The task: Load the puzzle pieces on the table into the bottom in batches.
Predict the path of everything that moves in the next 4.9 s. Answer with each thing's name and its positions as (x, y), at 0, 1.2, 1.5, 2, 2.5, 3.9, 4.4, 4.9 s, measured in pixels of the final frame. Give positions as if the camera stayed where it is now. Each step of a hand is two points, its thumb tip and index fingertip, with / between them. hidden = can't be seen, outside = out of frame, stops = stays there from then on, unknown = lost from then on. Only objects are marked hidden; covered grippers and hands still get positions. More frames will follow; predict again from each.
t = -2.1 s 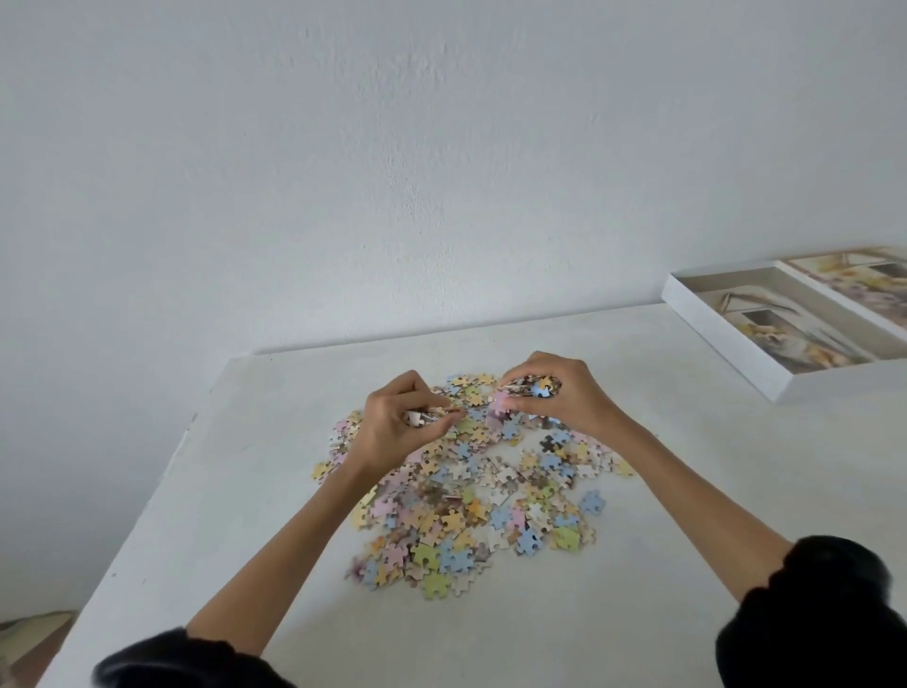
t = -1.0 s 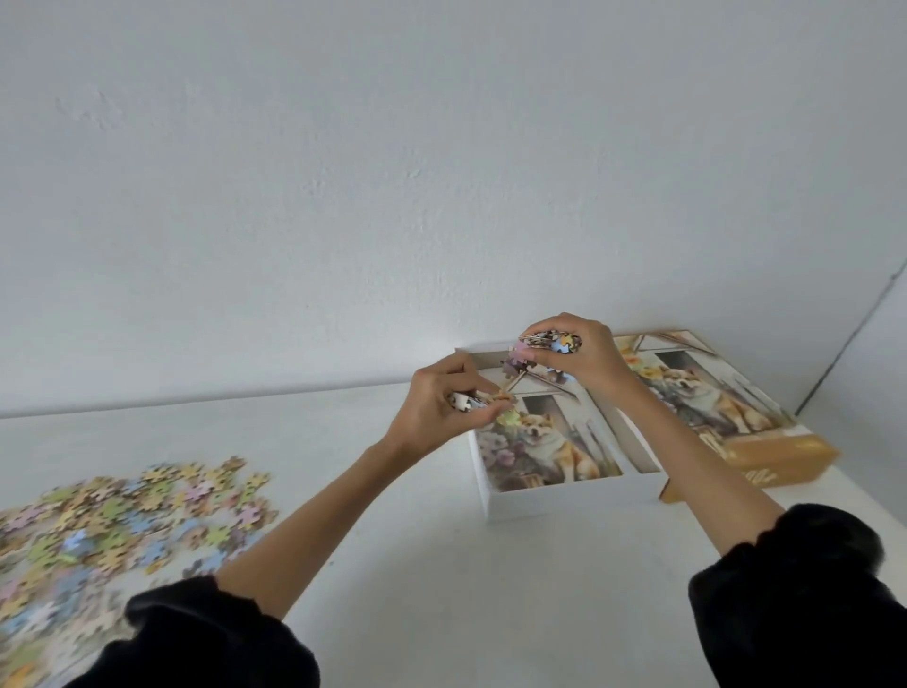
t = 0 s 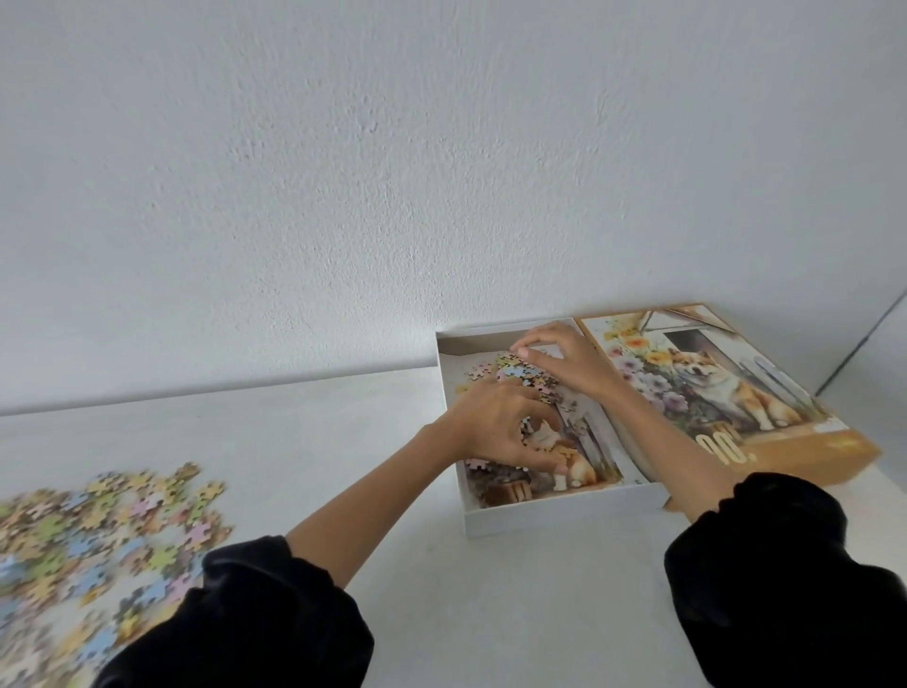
handful of puzzle pieces: (530, 428) (494, 462) (494, 462) (494, 462) (494, 462) hidden hidden hidden
handful of puzzle pieces: hidden hidden hidden hidden hidden (37, 658) (59, 589) (172, 508)
pile of loose puzzle pieces: (99, 556) (99, 556) (99, 556) (95, 581) (72, 581) (23, 605) stops
left hand: (570, 461)/(554, 430) (180, 563)/(212, 533) outside/(50, 616) outside outside outside outside (40, 561)/(45, 513)
right hand: (516, 354)/(509, 353) (246, 472)/(229, 453) (56, 616)/(84, 550) outside/(8, 626) outside outside/(17, 649) (21, 604)/(24, 579) (147, 517)/(140, 507)

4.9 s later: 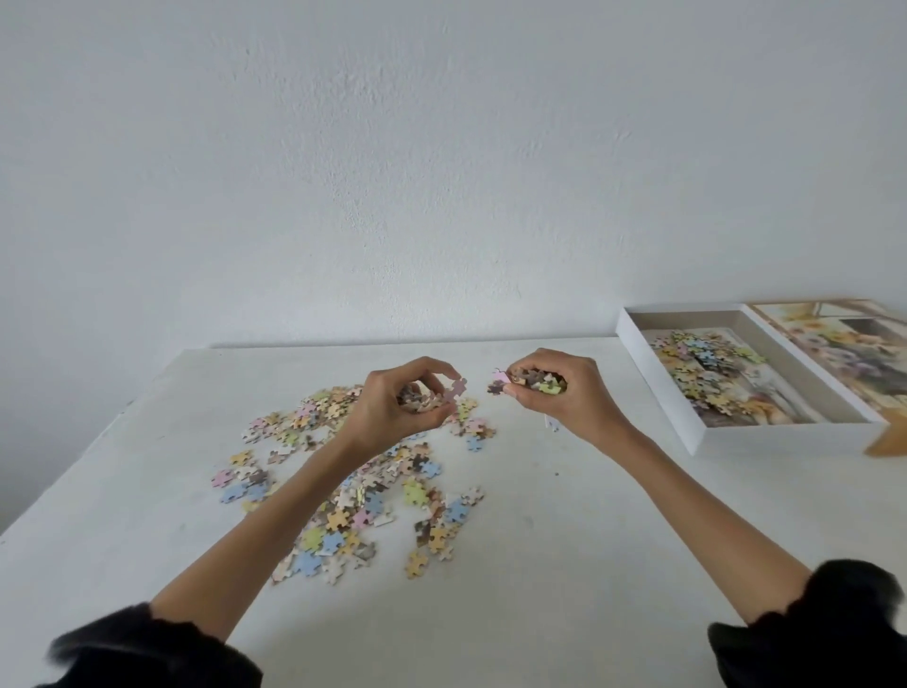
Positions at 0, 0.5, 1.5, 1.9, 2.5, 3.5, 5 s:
handful of puzzle pieces: (422, 397) (605, 368) (740, 390) (744, 393) hidden hidden hidden
handful of puzzle pieces: (536, 382) (716, 328) (728, 334) (716, 341) hidden hidden hidden
left hand: (458, 404)/(458, 375) (632, 377)/(639, 357) (768, 401)/(755, 388) (772, 393)/(763, 388) (634, 396)/(642, 390) (301, 420)/(306, 398) (346, 575)/(361, 438)
right hand: (508, 389)/(506, 381) (682, 335)/(683, 327) (713, 334)/(702, 331) (729, 311)/(699, 317) (624, 324)/(607, 316) (410, 400)/(413, 384) (362, 547)/(370, 429)

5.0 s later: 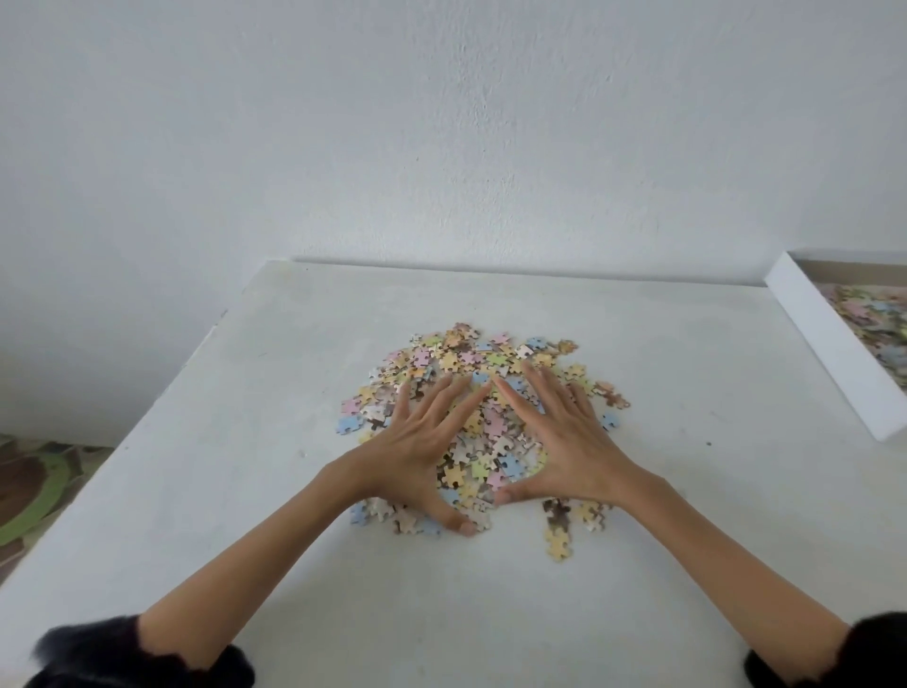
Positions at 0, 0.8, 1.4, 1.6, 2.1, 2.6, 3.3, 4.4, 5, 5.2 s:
handful of puzzle pieces: hidden (441, 423) (460, 387) (508, 378) (767, 367) outside outside hidden hidden hidden
handful of puzzle pieces: hidden (529, 414) (582, 350) (623, 332) (857, 301) outside outside hidden hidden hidden
pile of loose puzzle pieces: (479, 433) (455, 398) stops
left hand: (479, 527)/(490, 382) (467, 430)/(475, 412) (496, 390)/(505, 378) (548, 386)/(558, 372) (810, 378)/(836, 372) outside outside outside (607, 423)/(609, 421) (523, 435)/(525, 434)
right hand: (495, 501)/(498, 373) (507, 427)/(498, 392) (553, 362)/(544, 331) (589, 347)/(581, 316) (813, 313)/(805, 281) outside outside (885, 291)/(877, 285) (613, 355)/(611, 347) (549, 389)/(546, 381)

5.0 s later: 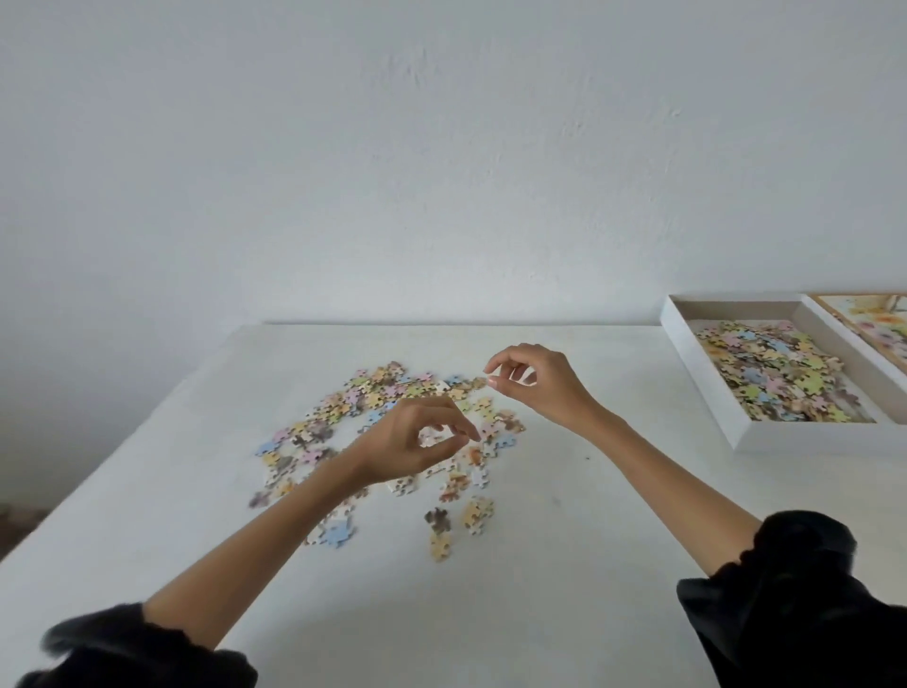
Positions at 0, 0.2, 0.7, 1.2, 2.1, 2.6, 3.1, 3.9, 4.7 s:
handful of puzzle pieces: hidden hidden hidden hidden hidden hidden hidden (352, 439) (344, 399)
handful of puzzle pieces: hidden hidden hidden hidden hidden hidden hidden (410, 425) (445, 365)
pile of loose puzzle pieces: (376, 426) (376, 426) (379, 437) (382, 433) (384, 430) (394, 431) (386, 432) (397, 441) (397, 441)
left hand: (472, 435)/(480, 435) (411, 450)/(419, 452) (374, 534)/(391, 457) (326, 517)/(337, 431) (320, 400)/(327, 374) (370, 357)/(384, 352) (336, 485)/(365, 388) (366, 448)/(379, 421) (379, 399)/(388, 387)
right hand: (487, 382)/(487, 376) (441, 414)/(441, 408) (399, 535)/(404, 453) (443, 489)/(466, 407) (413, 407)/(432, 367) (412, 384)/(425, 358) (398, 459)/(398, 375) (390, 441)/(387, 414) (426, 376)/(423, 356)

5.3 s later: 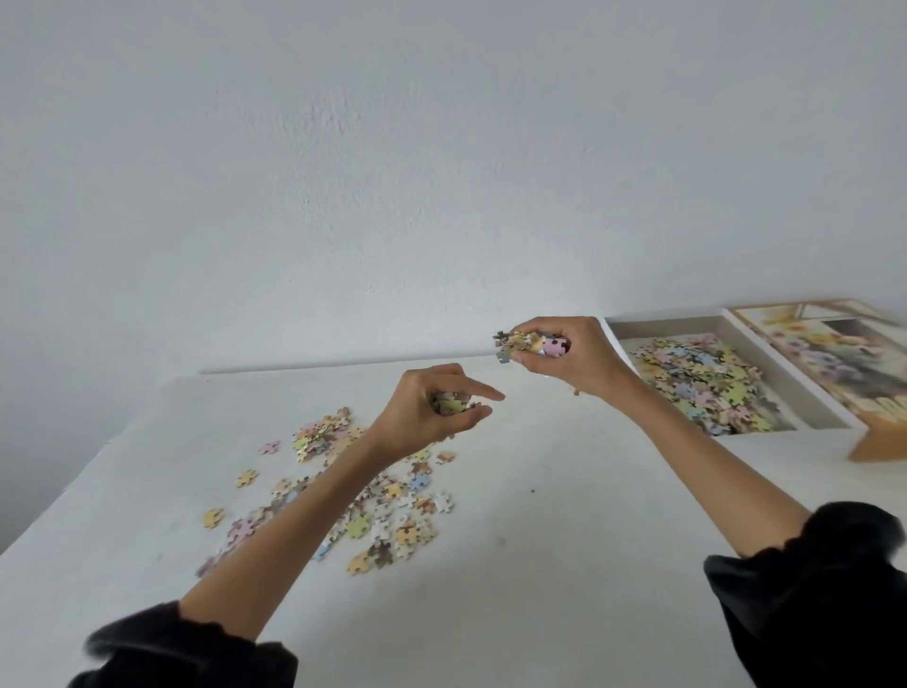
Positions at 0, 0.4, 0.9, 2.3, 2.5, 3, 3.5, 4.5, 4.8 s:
handful of puzzle pieces: (453, 404) (625, 374) (717, 376) hidden hidden hidden hidden hidden hidden
handful of puzzle pieces: (534, 343) (674, 313) (724, 333) hidden hidden hidden hidden hidden hidden
pile of loose puzzle pieces: (354, 496) (354, 496) (354, 496) (354, 496) (354, 496) (354, 496) (330, 497) (331, 493) (334, 470)
left hand: (487, 408)/(499, 394) (656, 381)/(670, 370) (753, 382)/(753, 376) (579, 418)/(592, 415) (486, 443)/(499, 439) (319, 499)/(334, 465) (256, 489)/(256, 452) (314, 562)/(303, 448) (330, 531)/(333, 453)
right hand: (513, 355)/(507, 339) (655, 326)/(649, 306) (704, 340)/(698, 322) (552, 358)/(541, 360) (478, 382)/(468, 385) (385, 447)/(395, 426) (361, 572)/(372, 462) (335, 562)/(344, 441) (327, 528)/(346, 449)

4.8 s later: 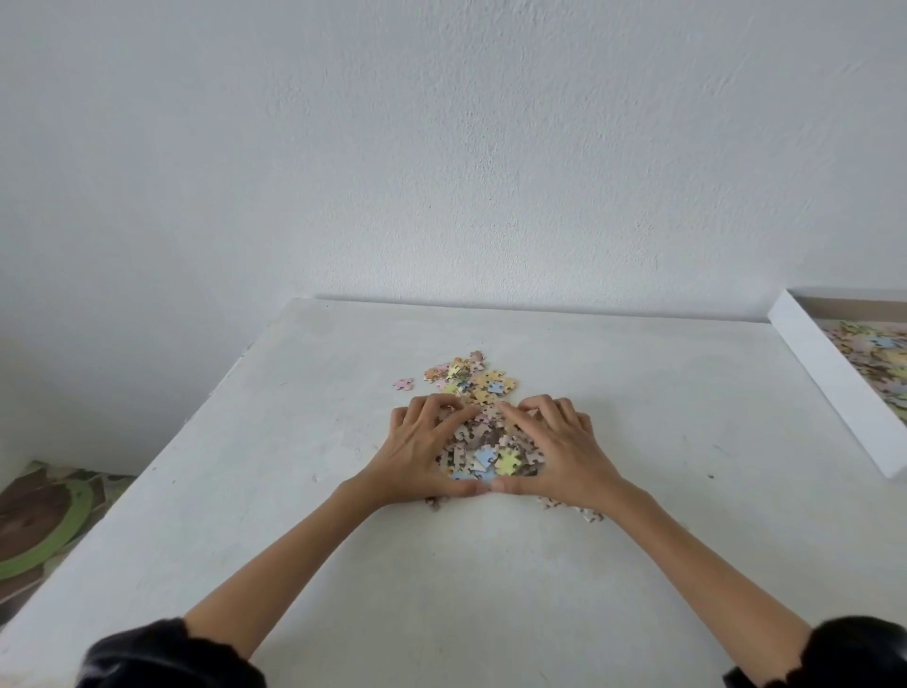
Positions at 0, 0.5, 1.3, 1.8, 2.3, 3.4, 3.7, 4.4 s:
handful of puzzle pieces: (461, 450) (449, 440) (593, 396) (884, 388) outside hidden hidden hidden
handful of puzzle pieces: (520, 448) (525, 430) (683, 337) outside outside hidden hidden hidden
left hand: (490, 484)/(481, 401) (472, 443)/(476, 433) (622, 399)/(632, 391) outside outside outside (778, 422)/(805, 429) (416, 422)/(408, 394)
right hand: (493, 481)/(494, 398) (505, 443)/(498, 424) (653, 346)/(655, 336) (885, 323)/(879, 312) outside (899, 323)/(877, 323) (749, 334)/(742, 328) (477, 386)/(473, 359)

